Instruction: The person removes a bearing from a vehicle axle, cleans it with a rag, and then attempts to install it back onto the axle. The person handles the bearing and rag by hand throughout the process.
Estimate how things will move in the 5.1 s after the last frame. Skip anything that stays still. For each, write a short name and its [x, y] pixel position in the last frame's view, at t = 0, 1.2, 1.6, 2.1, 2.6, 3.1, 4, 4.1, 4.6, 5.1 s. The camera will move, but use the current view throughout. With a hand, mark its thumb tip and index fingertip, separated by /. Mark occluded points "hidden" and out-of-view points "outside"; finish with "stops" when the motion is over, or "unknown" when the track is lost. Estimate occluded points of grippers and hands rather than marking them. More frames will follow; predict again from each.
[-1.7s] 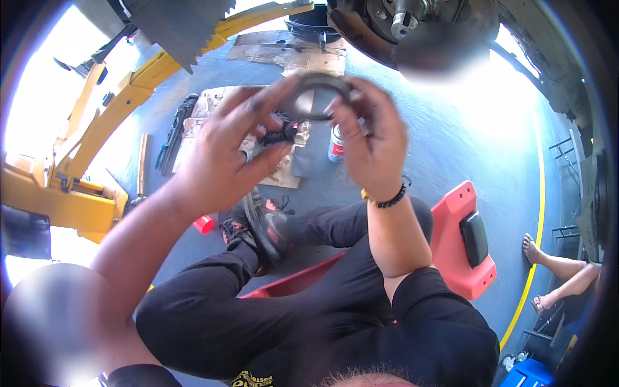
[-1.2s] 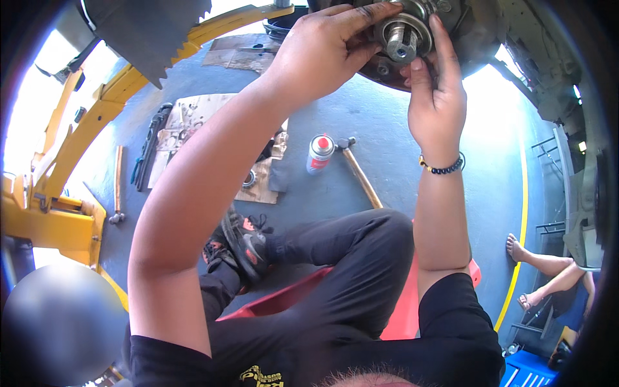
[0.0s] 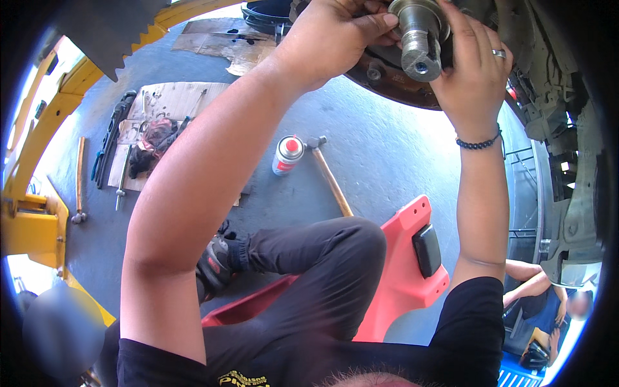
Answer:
metal spacer ring: [419, 16] [417, 16] [433, 21] [407, 16] [408, 15] [412, 10] [412, 5] [409, 5] stops
left hand: [394, 16]/[402, 4] [397, 28]/[403, 13] [395, 18]/outside [426, 45]/outside [403, 47]/outside [377, 24]/outside [410, 38]/outside [412, 39]/outside [424, 36]/outside [410, 41]/outside
right hand: [426, 45]/[447, 2] [428, 53]/[447, 3] [488, 114]/[490, 100] [351, 119]/[349, 111] [334, 120]/[327, 113] [318, 121]/[316, 114] [304, 122]/[301, 116] [304, 122]/[302, 116] [296, 125]/[293, 118] [302, 124]/[299, 118]

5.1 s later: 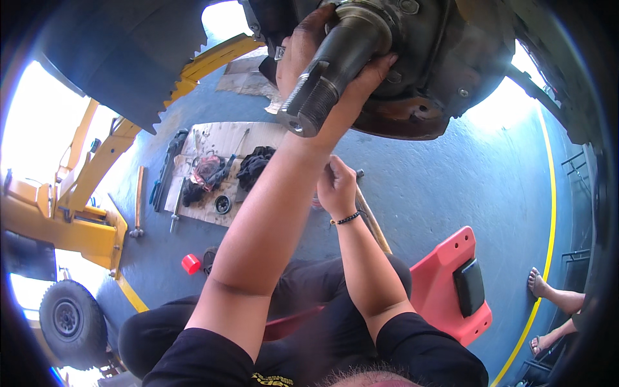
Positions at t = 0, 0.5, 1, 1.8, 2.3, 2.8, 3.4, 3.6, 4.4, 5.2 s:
metal spacer ring: [363, 24] [363, 26] [359, 29] [363, 26] [367, 26] [366, 26] [369, 32] [367, 30] [366, 43] [317, 103]
left hand: [386, 61]/[327, 14] [374, 59]/[329, 7] [363, 68]/[332, 12] [374, 66]/[328, 7] [362, 67]/outside [369, 57]/outside [335, 51]/[361, 9] [342, 46]/outside [354, 69]/[383, 5] [319, 117]/[305, 51]
right hand: [320, 164]/[316, 159] [321, 164]/[317, 159] [320, 164]/[315, 160] [318, 164]/[314, 161] [312, 165]/[307, 163] [310, 168]/[305, 165] [311, 166]/[306, 165] [309, 166]/[304, 165] [305, 171]/[301, 168] [302, 174]/[299, 172]

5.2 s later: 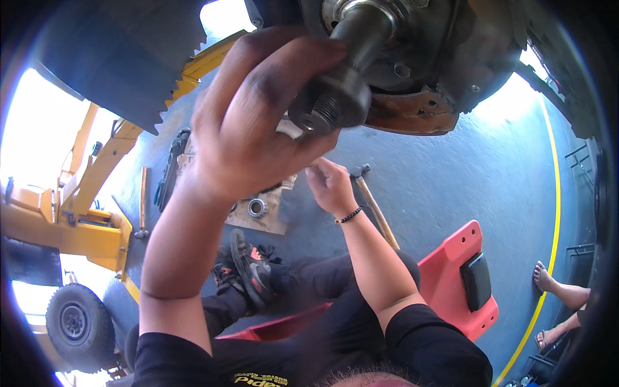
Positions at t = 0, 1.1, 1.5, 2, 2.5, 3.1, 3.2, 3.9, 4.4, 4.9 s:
metal spacer ring: [331, 99] [154, 270] [172, 248] [212, 207] [209, 209] [209, 209] [209, 209] hidden hidden hidden
tapered roller bearing: [256, 207] [256, 207] [256, 207] [256, 207] [211, 214] [176, 214] [170, 207] [345, 68] [375, 29] [375, 27]
left hand: [330, 113]/[319, 44] [157, 278]/[149, 241] [176, 258]/[173, 232] [220, 215]/[211, 198] [221, 234]/[220, 205] [195, 245]/[199, 219] [192, 239]/[204, 213] [326, 94]/[332, 54] [355, 50]/[356, 29] [362, 49]/[360, 20]
right hand: [309, 170]/[305, 168] [355, 8]/[346, 21] [352, 188]/[321, 191] [270, 217]/[271, 207] [241, 202]/[234, 212] [220, 210]/[229, 193] [225, 229]/[231, 195] [394, 111]/[407, 86] [412, 72]/[425, 57] [412, 63]/[425, 48]

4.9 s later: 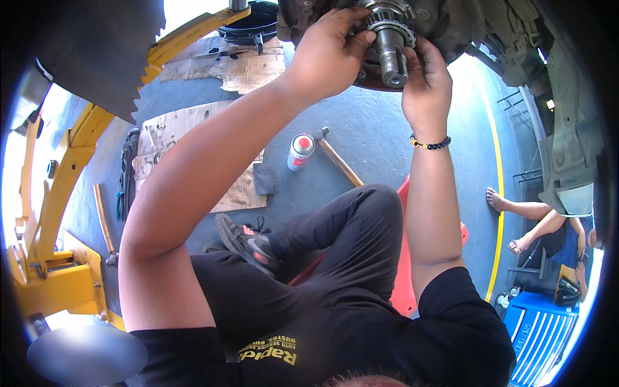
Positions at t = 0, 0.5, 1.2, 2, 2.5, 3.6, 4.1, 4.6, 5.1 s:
tapered roller bearing: [388, 24] [389, 27] [389, 26] [389, 24] [387, 27] [393, 48] [393, 32] [392, 27] [389, 23]
left hand: [369, 35]/[365, 14] [371, 34]/[368, 15] [370, 34]/[364, 16] [386, 20]/[376, 15] [389, 25]/[381, 19] [389, 54]/[383, 32] [371, 18]/[366, 45] [374, 12]/[385, 41] [378, 11]/[381, 42]
right hand: [403, 47]/[408, 37] [403, 48]/[409, 38] [401, 45]/[406, 35] [401, 20]/[393, 31] [406, 29]/[401, 40] [423, 47]/[402, 47] [422, 33]/[371, 28] [416, 22]/[373, 20] [413, 19]/[368, 18]

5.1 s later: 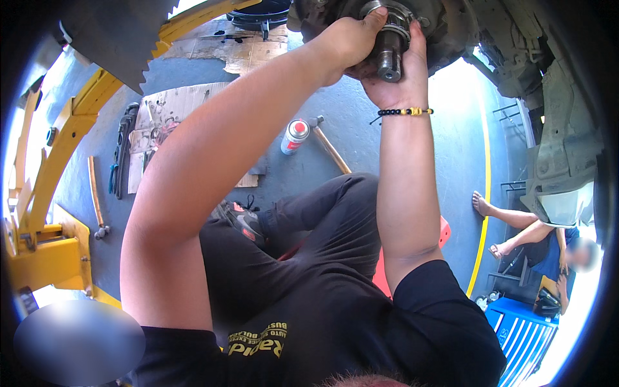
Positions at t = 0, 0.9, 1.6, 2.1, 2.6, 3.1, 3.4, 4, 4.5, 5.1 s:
left hand: [384, 14]/[383, 42] [402, 21]/[372, 32] [391, 24]/[373, 18] [379, 40]/[381, 24] [379, 37]/[377, 23] [382, 36]/[382, 19] [383, 39]/[382, 21] [383, 35]/[382, 20] [381, 32]/[379, 18] [370, 45]/[396, 16]
right hand: [416, 24]/[374, 19] [419, 21]/[383, 21] [418, 33]/[399, 39] [411, 47]/[414, 38] [416, 48]/[419, 37] [422, 50]/[424, 39] [421, 52]/[422, 40] [422, 47]/[421, 37] [420, 40]/[417, 32] [416, 52]/[419, 36]

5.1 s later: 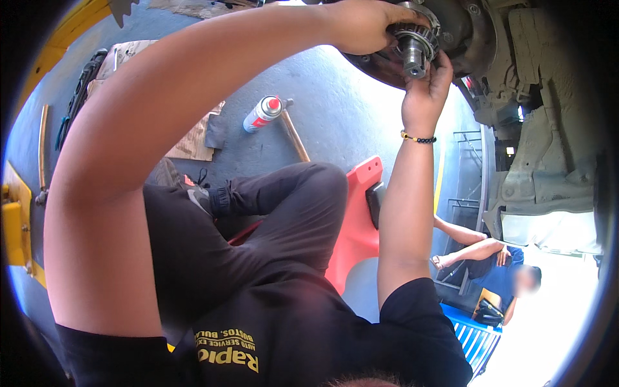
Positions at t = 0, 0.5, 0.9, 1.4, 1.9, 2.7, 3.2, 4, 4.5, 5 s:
tapered roller bearing: [415, 40] [408, 105] [417, 140] [462, 149] [196, 97] [109, 183] [99, 174] [98, 165] [102, 170] [112, 170]
dark gray sandpaper sheet: [218, 132] [218, 132] [218, 132] hidden hidden [230, 138] [219, 141] [109, 186] [108, 196] [113, 192]
left hand: [386, 40]/[421, 24] [362, 79]/[375, 61] [374, 163]/[392, 129] [399, 191]/[418, 130] [192, 60]/[231, 21] [87, 170]/[119, 158] [82, 172]/[119, 142] [91, 164]/[114, 141] [98, 163]/[118, 146] [104, 159]/[122, 144]
right hand: [426, 61]/[430, 48] [433, 129]/[421, 103] [441, 172]/[428, 131] [464, 195]/[486, 158] [201, 122]/[212, 81] [228, 132]/[250, 133] [220, 130]/[240, 133] [140, 212]/[118, 180] [142, 220]/[111, 187] [159, 200]/[123, 179]

